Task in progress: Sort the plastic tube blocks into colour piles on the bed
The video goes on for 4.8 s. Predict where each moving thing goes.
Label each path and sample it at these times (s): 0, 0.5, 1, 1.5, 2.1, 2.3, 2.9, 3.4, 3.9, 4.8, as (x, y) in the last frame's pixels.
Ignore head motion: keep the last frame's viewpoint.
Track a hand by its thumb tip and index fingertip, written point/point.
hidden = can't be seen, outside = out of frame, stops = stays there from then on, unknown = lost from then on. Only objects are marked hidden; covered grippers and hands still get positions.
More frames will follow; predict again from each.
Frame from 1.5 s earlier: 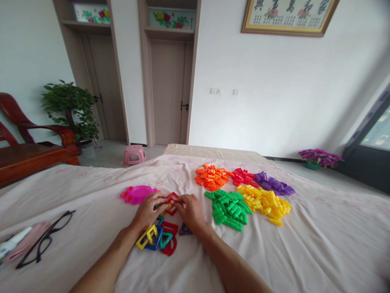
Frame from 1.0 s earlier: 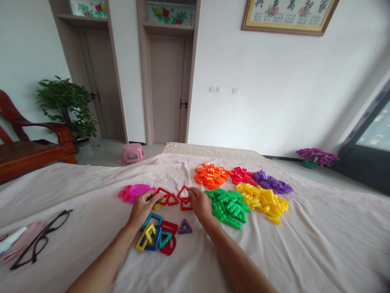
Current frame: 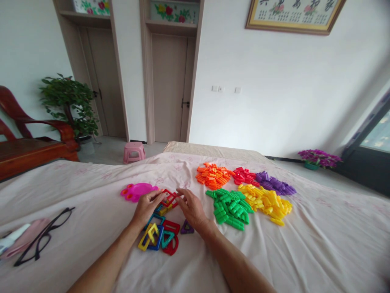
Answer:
red square magnetic tile: (168, 198) (187, 188) (189, 202) (189, 202) hidden hidden hidden hidden hidden hidden
red square magnetic tile: (174, 201) (175, 198) (175, 198) (175, 198) (175, 196) (177, 192) (173, 199) (184, 190) (190, 202) hidden
yellow square magnetic tile: (165, 210) (168, 208) (167, 207) (167, 208) (167, 206) (169, 203) (176, 209) (178, 212) (178, 210) (176, 196)
left hand: (165, 194)/(167, 193) (170, 205)/(172, 200) (164, 201)/(167, 200) (164, 201)/(167, 199) (163, 198)/(166, 197) (162, 194)/(166, 196) (170, 206)/(172, 200) (172, 212)/(174, 204) (174, 223)/(177, 208) (170, 202)/(175, 200)
right hand: (179, 198)/(176, 193) (193, 189)/(190, 187) (196, 197)/(191, 195) (189, 198)/(188, 192) (179, 201)/(176, 201) (181, 198)/(178, 196) (181, 197)/(176, 197) (188, 189)/(186, 190) (195, 195)/(192, 196) (177, 203)/(176, 192)

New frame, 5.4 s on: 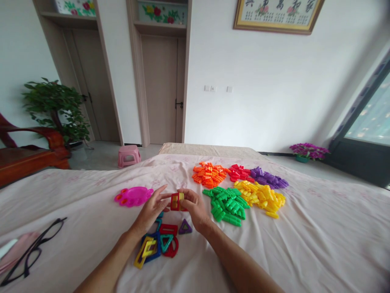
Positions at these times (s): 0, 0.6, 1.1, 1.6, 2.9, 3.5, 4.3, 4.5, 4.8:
red square magnetic tile: (175, 202) (173, 201) (175, 203) (188, 195) (187, 202) (188, 196) stops
yellow square magnetic tile: (181, 201) (176, 201) (171, 201) (168, 198) (166, 195) (167, 194) (188, 182) (187, 178) (183, 183)
left hand: (169, 201)/(169, 188) (169, 201)/(170, 197) (171, 205)/(172, 201) (167, 200)/(167, 196) (162, 196)/(163, 194) (164, 196)/(164, 191) (149, 190)/(150, 190) (147, 191)/(150, 192) (150, 192)/(153, 194)
right hand: (180, 202)/(178, 192) (177, 198)/(178, 198) (178, 199)/(180, 201) (190, 192)/(188, 193) (184, 212)/(183, 193) (177, 204)/(178, 181) (184, 189)/(188, 178) (184, 185)/(188, 173) (182, 184)/(183, 181)

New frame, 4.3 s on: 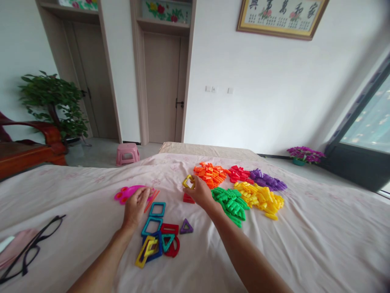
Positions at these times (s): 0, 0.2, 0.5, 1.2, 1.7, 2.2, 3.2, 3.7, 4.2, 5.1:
red rectangular magnetic tile: (170, 229) (170, 229) (170, 229) (164, 227) (174, 210) (173, 210) (167, 199) (177, 195) stops
teal triangle magnetic tile: (167, 241) (167, 241) (167, 241) (167, 241) (169, 222) (173, 223) (179, 236) stops
red and yellow semicircle tile: (174, 248) (174, 248) (174, 248) (174, 248) (174, 227) (179, 227) hidden hidden hidden (173, 243)
left hand: (151, 189)/(152, 189) (149, 190)/(151, 191) (152, 191)/(154, 193) (153, 192)/(155, 195) (166, 203)/(169, 201) (170, 215)/(173, 206) (169, 196)/(166, 193) (178, 193)/(177, 189) (166, 201)/(165, 203) (161, 218)/(160, 204)
right hand: (185, 189)/(189, 178) (185, 185)/(189, 173) (184, 184)/(184, 181) (176, 230)/(171, 227) (181, 216)/(177, 209) (179, 213)/(173, 207) (197, 200)/(193, 190) (198, 205)/(193, 191) (181, 225)/(177, 222) (187, 218)/(178, 215)

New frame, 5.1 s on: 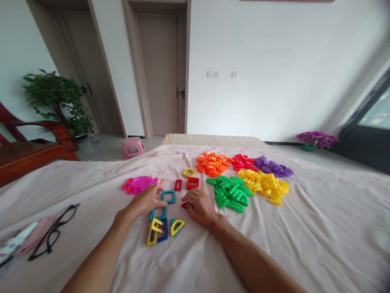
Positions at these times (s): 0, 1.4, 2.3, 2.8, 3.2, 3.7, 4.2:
teal and blue square tile: (168, 196) (168, 197) (172, 192) (175, 200) (179, 195) (179, 193) (169, 195)
teal and blue square tile: (158, 212) (181, 191) (181, 193) (181, 194) (181, 193) (180, 191) (169, 193)
left hand: (165, 205)/(165, 193) (173, 196)/(172, 186) (171, 186)/(169, 187) (177, 188)/(178, 191) (178, 188)/(180, 185) (178, 189)/(177, 183) (167, 187)/(165, 185)
right hand: (190, 204)/(181, 202) (180, 190)/(183, 198) unknown

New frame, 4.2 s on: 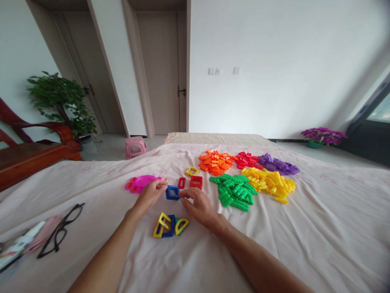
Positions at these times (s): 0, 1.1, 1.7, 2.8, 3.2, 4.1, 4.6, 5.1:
dark blue square magnetic tile: (168, 226) (183, 194) (173, 195) (172, 193) (174, 193) (193, 158) stops
red and yellow semicircle tile: (182, 226) (192, 202) (189, 208) hidden hidden (190, 211) stops
left hand: (170, 186)/(168, 185) (164, 216)/(168, 213) (174, 193)/(177, 190) (172, 201)/(173, 190) (171, 200)/(173, 187) (192, 165)/(193, 155) (190, 166)/(192, 163) (194, 174)/(193, 174)
right hand: (183, 200)/(179, 196) (187, 190)/(188, 189) (184, 190)/(185, 189) (185, 202)/(178, 193) (186, 200)/(182, 188) (204, 191)/(200, 179) stops

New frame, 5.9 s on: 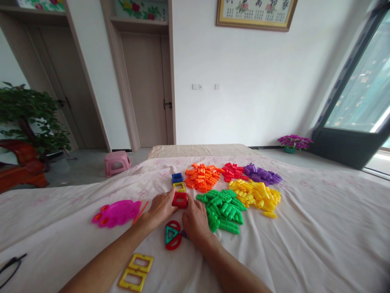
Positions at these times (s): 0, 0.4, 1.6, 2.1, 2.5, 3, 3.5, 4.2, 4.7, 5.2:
yellow and red rectangular tile: (141, 263) (141, 263) (168, 218) (167, 214) (173, 211) (173, 209) (171, 212) (177, 210) (177, 212) hidden
yellow and red rectangular tile: (133, 280) (133, 280) (167, 221) (167, 216) (165, 212) (163, 210) (163, 212) hidden hidden hidden
left hand: (177, 206)/(177, 194) (167, 209)/(168, 204) (171, 216)/(172, 221) (166, 211)/(168, 211) (161, 209)/(164, 209) (168, 212)/(166, 203) (166, 212)/(167, 200) (154, 211)/(168, 203) (163, 215)/(165, 206) (158, 202)/(160, 203)
right hand: (189, 215)/(187, 194) (189, 210)/(184, 196) (175, 213)/(171, 209) (173, 212)/(174, 212) (178, 205)/(178, 202) (175, 205)/(177, 204) (172, 212)/(171, 206) (181, 215)/(176, 206) (181, 215)/(176, 209) (178, 213)/(174, 204)

